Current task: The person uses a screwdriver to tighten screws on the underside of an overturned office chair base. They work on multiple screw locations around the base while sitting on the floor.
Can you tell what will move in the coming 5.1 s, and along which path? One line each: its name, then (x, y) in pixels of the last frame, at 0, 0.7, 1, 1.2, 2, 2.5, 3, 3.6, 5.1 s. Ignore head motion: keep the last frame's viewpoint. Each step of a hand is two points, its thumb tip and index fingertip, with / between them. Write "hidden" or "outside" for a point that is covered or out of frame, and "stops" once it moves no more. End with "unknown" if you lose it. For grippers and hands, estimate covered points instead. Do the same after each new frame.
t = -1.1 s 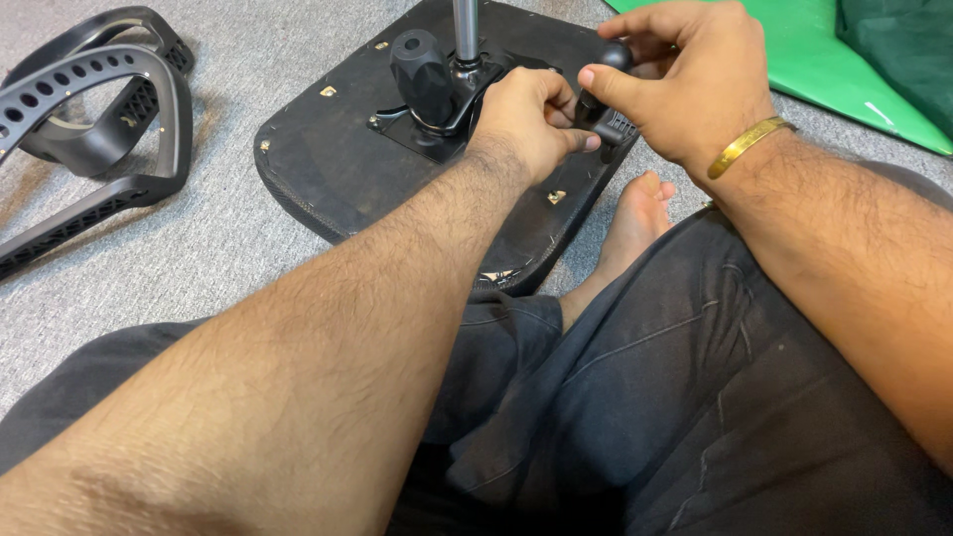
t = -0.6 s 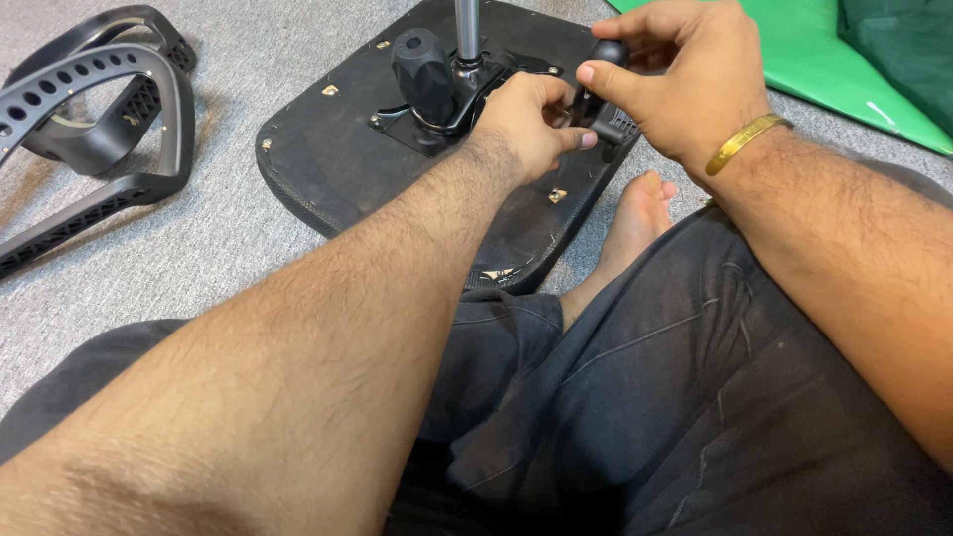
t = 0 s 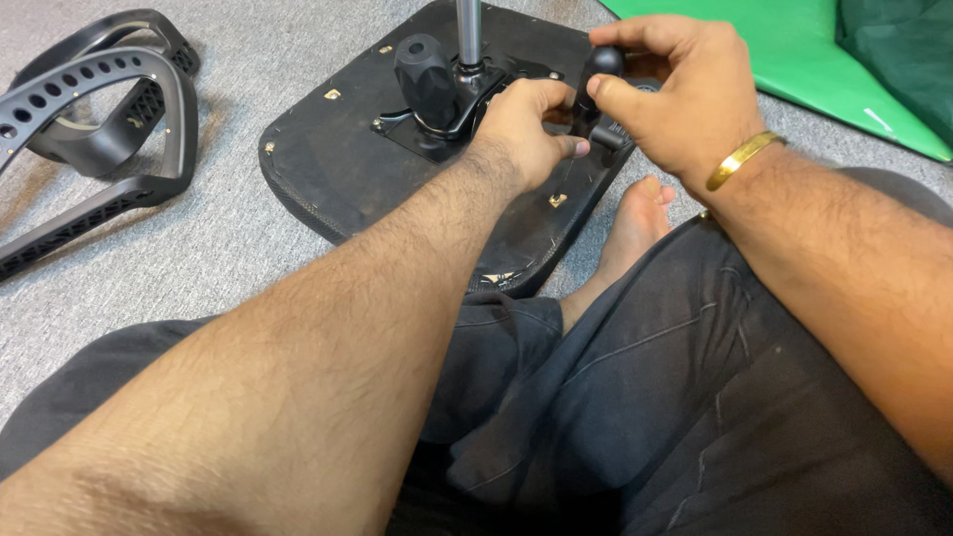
left hand: (584, 150)/(578, 118) (580, 151)/(592, 104) (579, 154)/(579, 113) stops
right hand: (597, 87)/(593, 38) (591, 96)/(600, 52) (593, 99)/(602, 58) (597, 98)/(593, 53) (593, 98)/(603, 70) (602, 91)/(603, 51) (592, 92)/(613, 60) (592, 93)/(609, 61) (590, 89)/(602, 59)

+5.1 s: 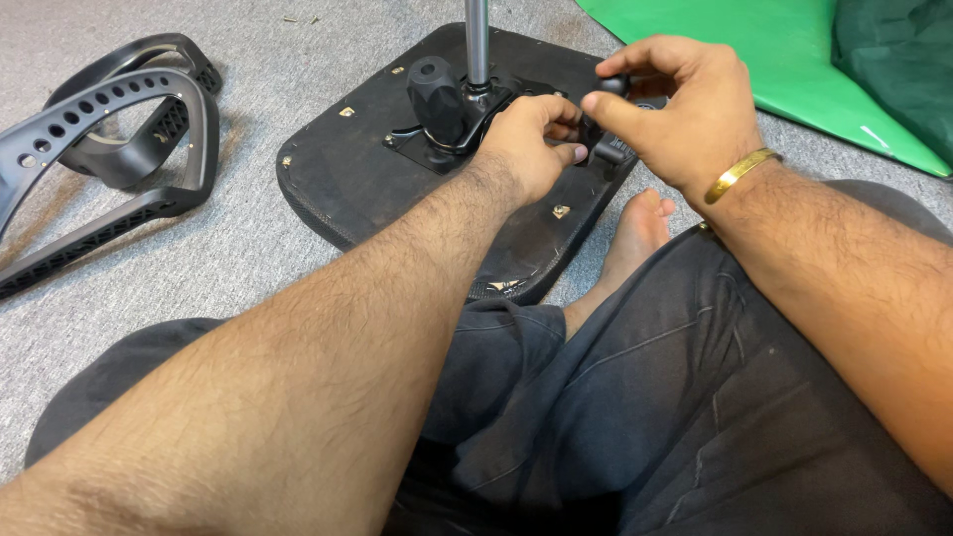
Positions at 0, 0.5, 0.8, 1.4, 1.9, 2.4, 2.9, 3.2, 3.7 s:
left hand: (580, 154)/(579, 125) (577, 152)/(577, 128) (579, 157)/(575, 136) (575, 159)/(573, 141) (576, 159)/(573, 140) (578, 159)/(563, 143) (576, 156)/(577, 139) (577, 159)/(574, 134) (577, 159)/(568, 146)

